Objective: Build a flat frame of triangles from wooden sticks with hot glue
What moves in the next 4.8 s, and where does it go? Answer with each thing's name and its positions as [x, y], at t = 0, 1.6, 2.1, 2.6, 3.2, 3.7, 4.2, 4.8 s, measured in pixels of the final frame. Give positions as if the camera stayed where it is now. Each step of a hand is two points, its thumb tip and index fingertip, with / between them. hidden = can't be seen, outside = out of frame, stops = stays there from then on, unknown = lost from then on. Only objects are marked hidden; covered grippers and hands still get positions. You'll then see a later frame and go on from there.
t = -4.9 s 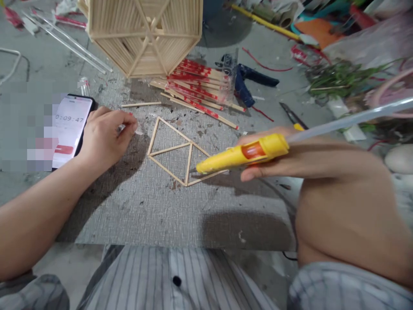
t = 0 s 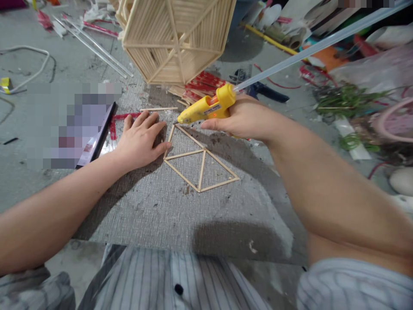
yellow hot glue gun: [212, 106] [339, 134] [317, 146] [303, 154] [294, 157] [307, 159] stops
flat frame of stick triangles: [196, 160] [195, 159] [195, 158] [191, 158] [170, 166] [179, 172] [175, 166] [175, 166]
short wooden stick: [159, 109] [159, 109] [159, 109] [159, 109] [159, 109] [159, 109] [158, 107] [204, 92]
left hand: [170, 143]/[167, 126] [176, 142]/[168, 137] [192, 153]/[181, 149] [180, 148]/[176, 150] [169, 152]/[169, 156] [201, 170]/[188, 175] [233, 222]/[202, 221] [212, 152]/[197, 158]
right hand: [196, 127]/[195, 117] [297, 139]/[309, 145] unknown

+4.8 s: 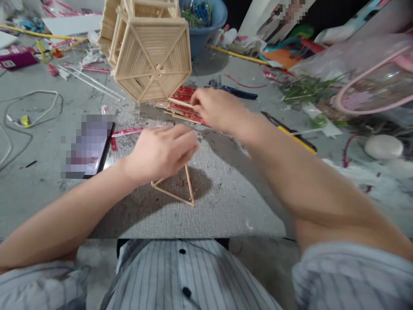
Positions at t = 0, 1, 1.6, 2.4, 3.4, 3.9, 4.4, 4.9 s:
short wooden stick: [183, 103] [213, 168] [210, 184] [210, 191] [204, 162] [204, 162] [207, 164] [212, 167]
left hand: [191, 145]/[183, 152] [224, 277]/[213, 270] [215, 256]/[209, 253] [214, 252]/[206, 250] [212, 252]/[203, 250] [212, 251]/[202, 251] [212, 254]/[204, 251] [215, 260]/[197, 258]
right hand: [196, 109]/[189, 106] [214, 175]/[204, 179] [206, 188]/[209, 192] [214, 187]/[215, 192] [208, 161]/[207, 166] [208, 161]/[205, 166] [210, 165]/[209, 168] [217, 165]/[218, 171]

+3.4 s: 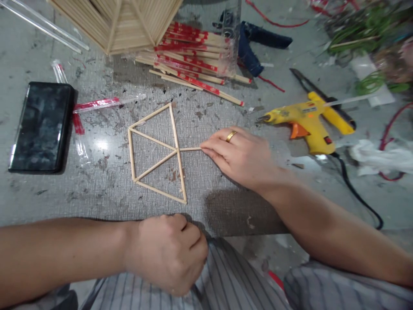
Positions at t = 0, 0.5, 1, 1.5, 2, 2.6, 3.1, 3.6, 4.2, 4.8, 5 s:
short wooden stick: [199, 149] [199, 148] [203, 152] [208, 156] [208, 164] [203, 165] [200, 162] [206, 196] [204, 193] [207, 190] [208, 189]
left hand: [202, 258]/[192, 251] [201, 257]/[191, 254] [201, 261]/[193, 253] [204, 267]/[184, 266] [208, 271]/[191, 267] [200, 267]/[183, 268] [201, 270]/[180, 269] [196, 266]/[177, 267] [194, 260]/[177, 265] [198, 263]/[180, 267] [196, 269]/[185, 263]
right hand: [205, 146]/[202, 151] [204, 146]/[200, 151] [207, 151]/[206, 154] [215, 152]/[216, 157] [220, 159]/[206, 162] [210, 169]/[200, 166] [206, 165]/[197, 160] [211, 190]/[215, 196] [209, 186]/[209, 189] [225, 174]/[227, 179] [225, 175]/[228, 181]

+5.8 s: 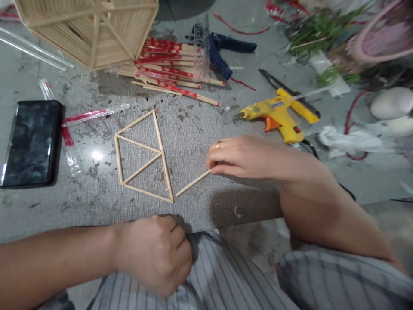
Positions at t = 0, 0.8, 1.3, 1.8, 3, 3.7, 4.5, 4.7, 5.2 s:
yellow hot glue gun: [275, 111] [270, 111] [312, 63] [244, 175] [223, 195] stops
left hand: [188, 259]/[175, 259] [151, 153]/[155, 155] [132, 131]/[134, 128] [138, 151]/[135, 141] [139, 151]/[135, 145] [152, 180]/[142, 161] [164, 199]/[150, 188] stops
right hand: [210, 167]/[213, 173] [260, 123]/[281, 128] [272, 108]/[267, 96] [240, 197]/[220, 177] [218, 211]/[219, 192] [215, 212]/[217, 192] [214, 213]/[217, 194] [215, 213]/[217, 194] [213, 210]/[217, 192]

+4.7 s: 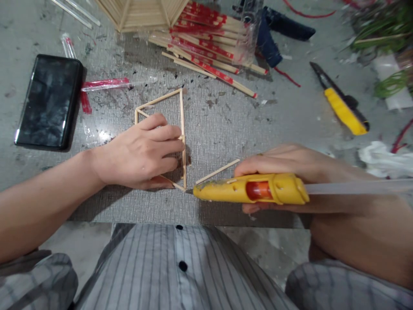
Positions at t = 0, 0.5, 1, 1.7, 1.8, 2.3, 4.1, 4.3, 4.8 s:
yellow hot glue gun: [256, 189] [260, 188] [256, 189] [258, 188] [258, 188] [258, 188] [304, 113] [312, 110] [312, 110]
short wooden stick: [218, 171] [218, 171] [218, 171] [218, 171] [218, 171] [218, 171] [218, 171] [218, 171] [211, 179]
right hand: [238, 208]/[240, 189] [239, 204]/[241, 187] [241, 206]/[244, 189] [240, 205]/[243, 189] [241, 205]/[243, 189] [240, 206]/[242, 187] [294, 94]/[320, 106] [246, 146]/[247, 144] [213, 174]/[217, 179]

